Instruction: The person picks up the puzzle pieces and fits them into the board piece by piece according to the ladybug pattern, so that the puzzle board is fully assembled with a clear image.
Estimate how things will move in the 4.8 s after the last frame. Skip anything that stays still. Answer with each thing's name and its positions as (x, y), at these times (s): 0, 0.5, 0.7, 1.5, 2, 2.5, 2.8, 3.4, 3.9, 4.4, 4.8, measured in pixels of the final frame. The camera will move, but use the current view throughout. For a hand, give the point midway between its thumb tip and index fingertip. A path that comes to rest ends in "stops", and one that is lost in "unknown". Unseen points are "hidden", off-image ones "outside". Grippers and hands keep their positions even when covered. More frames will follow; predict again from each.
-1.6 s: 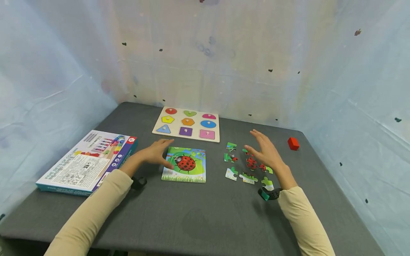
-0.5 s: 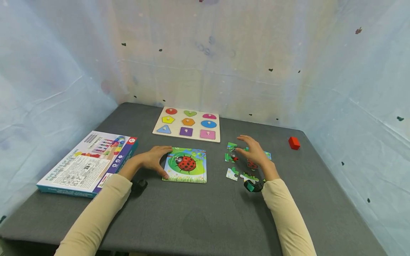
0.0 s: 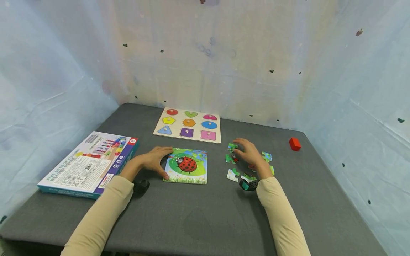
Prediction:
green corner jigsaw piece: (232, 147) (232, 148) (232, 147) (231, 147) (211, 142) (190, 146) (183, 150) (177, 152) stops
right hand: (232, 146) (230, 148) (230, 149) (228, 147) (208, 143) (188, 148) (180, 153) (174, 158) stops

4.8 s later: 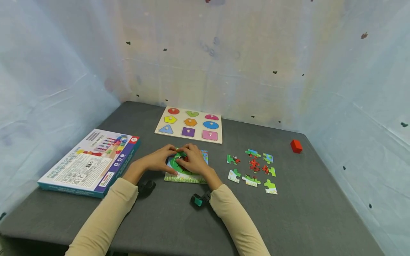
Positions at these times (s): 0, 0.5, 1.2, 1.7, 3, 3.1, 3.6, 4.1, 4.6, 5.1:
blue-green edge jigsaw piece: (252, 153) (252, 153) (252, 153) hidden (252, 152) (252, 153) (241, 147) (215, 146) (198, 148) (189, 152)
right hand: (173, 156) (174, 157) (197, 150) (228, 147) (251, 154) (251, 154) (239, 149) (215, 148) (198, 150) (188, 155)

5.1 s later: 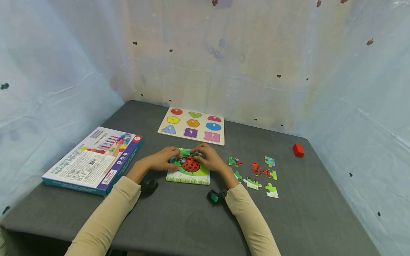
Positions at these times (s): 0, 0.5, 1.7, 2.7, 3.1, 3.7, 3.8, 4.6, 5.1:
left hand: (178, 164) (177, 164) (179, 162) (184, 167) stops
right hand: (190, 156) (188, 158) (188, 158) (188, 160) (191, 161) (195, 162) (200, 162) (240, 152) (257, 152)

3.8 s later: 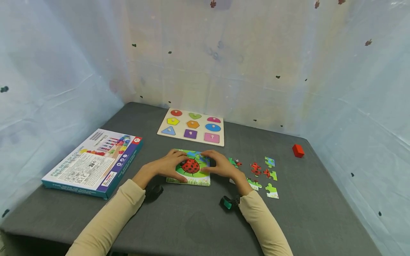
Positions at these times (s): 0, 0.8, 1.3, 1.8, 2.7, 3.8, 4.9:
blue corner jigsaw piece: (270, 162) (270, 162) (270, 162) (269, 161) (269, 162) (245, 151) (202, 157)
right hand: (199, 163) (240, 153) (256, 152) (271, 159) (271, 162) (245, 152) (201, 160)

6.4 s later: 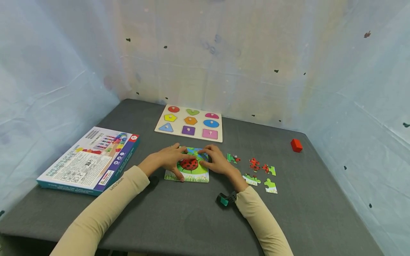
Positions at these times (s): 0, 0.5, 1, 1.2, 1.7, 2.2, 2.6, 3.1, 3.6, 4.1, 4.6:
ladybug head jigsaw piece: (233, 159) (233, 159) (233, 159) (233, 159) (233, 159) (233, 159) (233, 159) (233, 159) (232, 161) (227, 158) (211, 152)
left hand: (188, 170) (180, 168) (177, 168) stops
right hand: (197, 158) (196, 164) (196, 164) (196, 164) (198, 163) (226, 151) (233, 159) (232, 160) (230, 161) (226, 160) (209, 155)

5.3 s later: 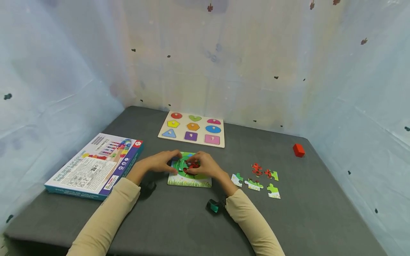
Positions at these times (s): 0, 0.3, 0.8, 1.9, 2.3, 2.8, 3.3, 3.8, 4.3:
left hand: (177, 166) (177, 167) (175, 168) (175, 169) (174, 170) (178, 171) (179, 177) stops
right hand: (184, 167) (179, 168) (178, 168) (178, 168) (181, 168) (182, 168) (192, 167) (224, 165) (240, 163)

